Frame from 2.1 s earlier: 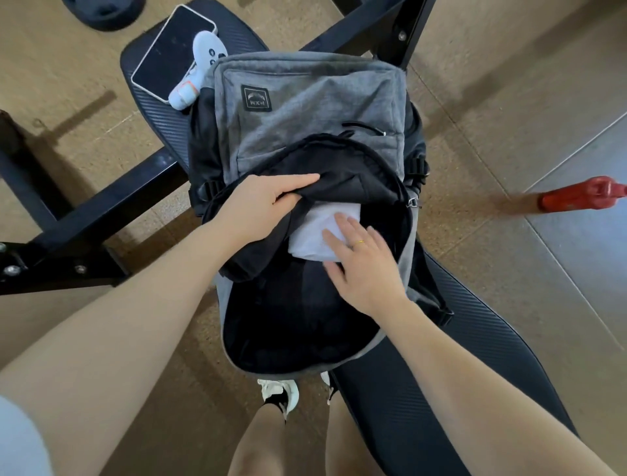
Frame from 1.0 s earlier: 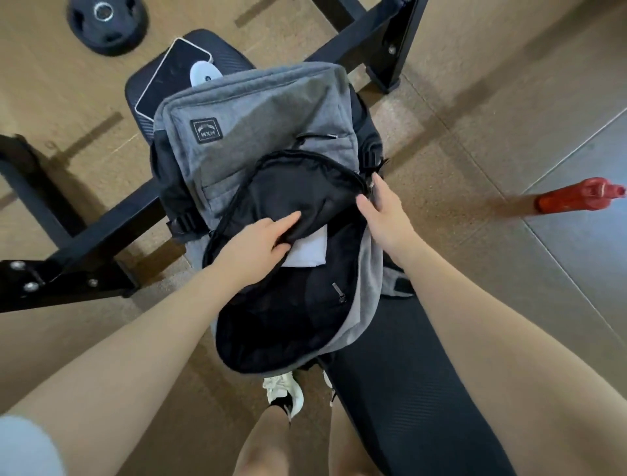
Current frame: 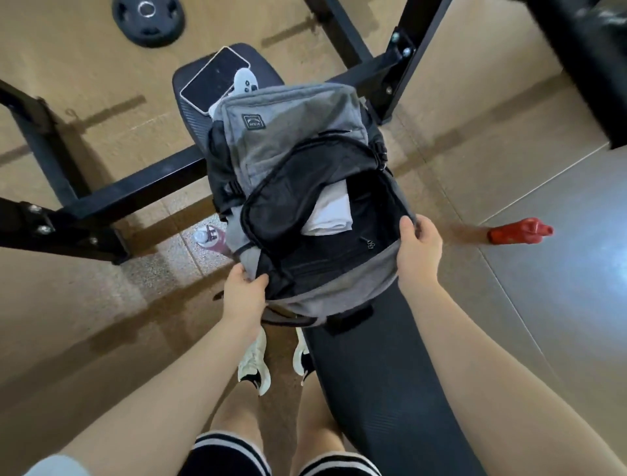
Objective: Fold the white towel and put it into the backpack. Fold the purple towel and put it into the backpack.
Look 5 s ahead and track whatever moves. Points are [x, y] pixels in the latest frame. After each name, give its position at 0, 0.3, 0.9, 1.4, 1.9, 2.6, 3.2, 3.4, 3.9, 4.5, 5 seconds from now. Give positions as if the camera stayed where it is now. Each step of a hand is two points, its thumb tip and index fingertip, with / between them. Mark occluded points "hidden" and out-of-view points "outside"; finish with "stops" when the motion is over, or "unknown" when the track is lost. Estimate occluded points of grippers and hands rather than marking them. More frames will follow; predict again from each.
gray and black backpack: [309, 196] [320, 206] [343, 237] stops
purple towel: hidden hidden outside outside outside outside outside [407, 468] [391, 437] [402, 436] [409, 395]
left hand: [265, 275]/[266, 263] [312, 304]/[280, 285] [429, 372]/[433, 367] outside outside/[464, 468] outside outside [431, 473]/outside [395, 430]/[413, 405] [443, 451]/[438, 436] [458, 374]/[466, 362]
right hand: [406, 218]/[399, 227] [393, 267]/[398, 260] [493, 434]/[483, 420] outside outside outside outside outside [444, 474]/[445, 464] outside [502, 426]/[514, 419]

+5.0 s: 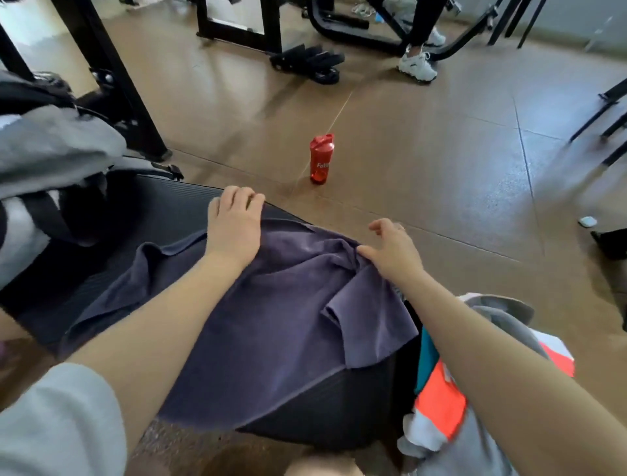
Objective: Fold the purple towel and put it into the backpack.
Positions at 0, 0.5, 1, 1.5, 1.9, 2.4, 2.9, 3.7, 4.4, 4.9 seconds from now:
purple towel: [265, 314] [230, 306] [244, 316] [227, 327] [260, 324] [255, 345] [230, 346] [224, 323] [166, 303] [237, 355]
left hand: [254, 218]/[255, 204] [335, 369]/[315, 353] [238, 364]/[252, 382] [275, 351]/[283, 318] [314, 381]/[320, 288] [248, 306]/[258, 291] [73, 377]/[65, 368] outside outside [272, 362]/[274, 367]
right hand: [359, 247]/[365, 233] [323, 335]/[343, 299] [446, 327]/[438, 330] [285, 406]/[304, 375] [444, 285]/[440, 296] [309, 277]/[295, 273] [136, 297]/[135, 282] [191, 182]/[173, 177] [155, 154]/[148, 154] [365, 240]/[365, 233]

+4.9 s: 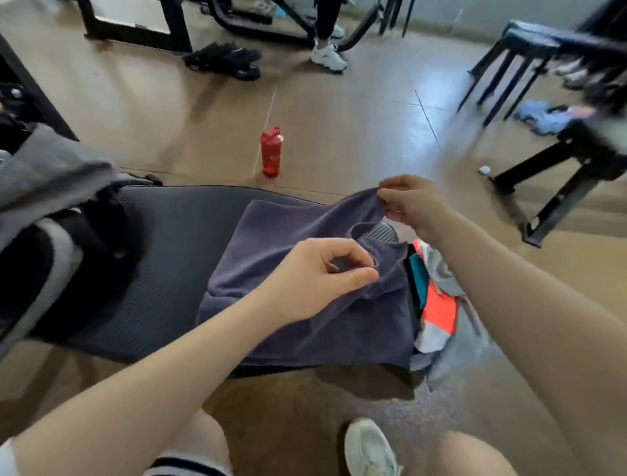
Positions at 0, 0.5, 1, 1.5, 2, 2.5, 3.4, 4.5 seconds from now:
purple towel: [313, 299] [326, 300] [316, 293] [315, 263] [322, 264] [322, 264] [303, 286] [293, 278]
left hand: [374, 272]/[378, 273] [320, 227]/[333, 223] [270, 211]/[263, 205] [247, 176]/[227, 159] [253, 262]/[233, 252] [255, 295]/[259, 295] [261, 303]/[252, 281] [241, 366]/[244, 334]
right hand: [379, 193]/[381, 186] [399, 251]/[406, 250] [403, 221]/[406, 210] [380, 185]/[383, 175] [398, 266]/[406, 259] [393, 292]/[402, 294] [353, 299]/[357, 281] [393, 333]/[387, 326]

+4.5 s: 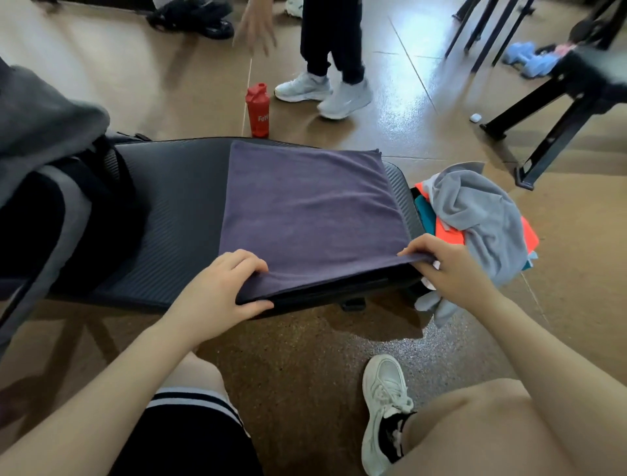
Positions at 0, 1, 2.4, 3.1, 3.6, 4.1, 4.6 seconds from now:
purple towel: [309, 216] [327, 227] [324, 228] [314, 223] [324, 228] [307, 228] [310, 222]
left hand: [268, 304]/[267, 274] [256, 176]/[255, 175] [264, 179]/[255, 183] [306, 230]/[275, 180] [315, 242]/[277, 181] [378, 233]/[365, 189] [362, 197]/[362, 190]
right hand: [411, 260]/[404, 255] [396, 192]/[393, 193] [383, 181]/[383, 183] [327, 227]/[338, 182] [380, 208]/[386, 184] [374, 207]/[388, 201] [382, 196]/[379, 194]

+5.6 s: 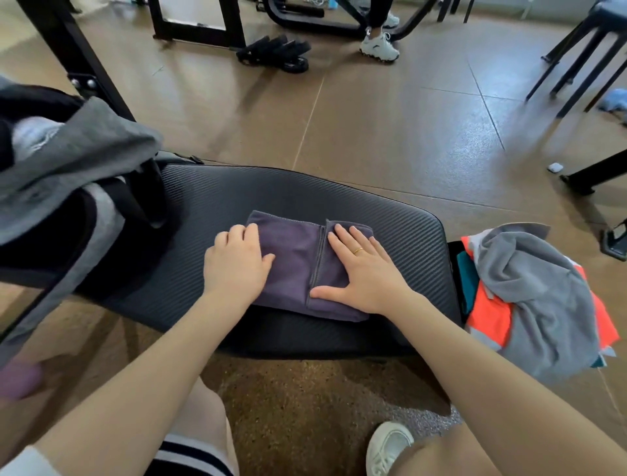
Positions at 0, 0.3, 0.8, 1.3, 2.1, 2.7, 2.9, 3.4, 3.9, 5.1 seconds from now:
gray and black backpack: [69, 177] [69, 177] [69, 177] [69, 177] [69, 177] [69, 177] [69, 177] [74, 206] [100, 213] outside
purple towel: [306, 267] [303, 267] [347, 256] [340, 262] [335, 258] [109, 253] [59, 214] [8, 74] outside outside
left hand: [271, 252]/[251, 225] [267, 251]/[241, 257] [361, 261]/[347, 230] [348, 313]/[334, 266] [336, 319]/[343, 265] [109, 242]/[83, 193] [6, 185]/[16, 151] [13, 161]/outside outside outside
right hand: [309, 289]/[328, 226] [308, 289]/[327, 224] [337, 276]/[383, 203] [356, 262]/[339, 227] [353, 282]/[341, 263] [92, 241]/[103, 200] [61, 190]/[43, 168] outside outside [0, 130]/[11, 138]

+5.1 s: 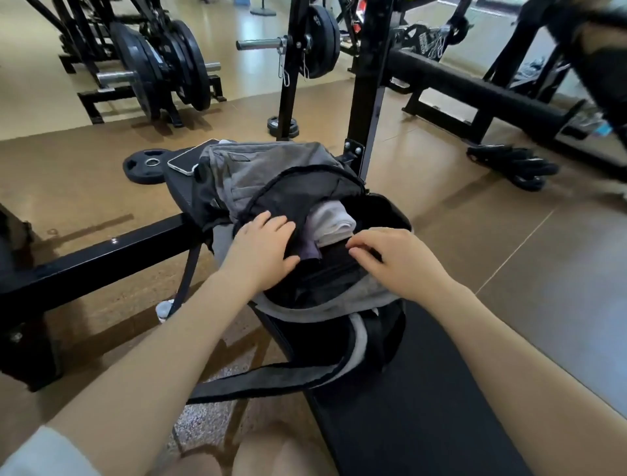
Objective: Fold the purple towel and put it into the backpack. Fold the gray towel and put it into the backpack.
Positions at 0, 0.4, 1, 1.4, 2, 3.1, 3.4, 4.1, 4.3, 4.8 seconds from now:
left hand: [298, 251]/[294, 214] [448, 387]/[459, 371] outside outside unknown
right hand: [350, 246]/[347, 247] [499, 445]/[488, 436] outside outside unknown

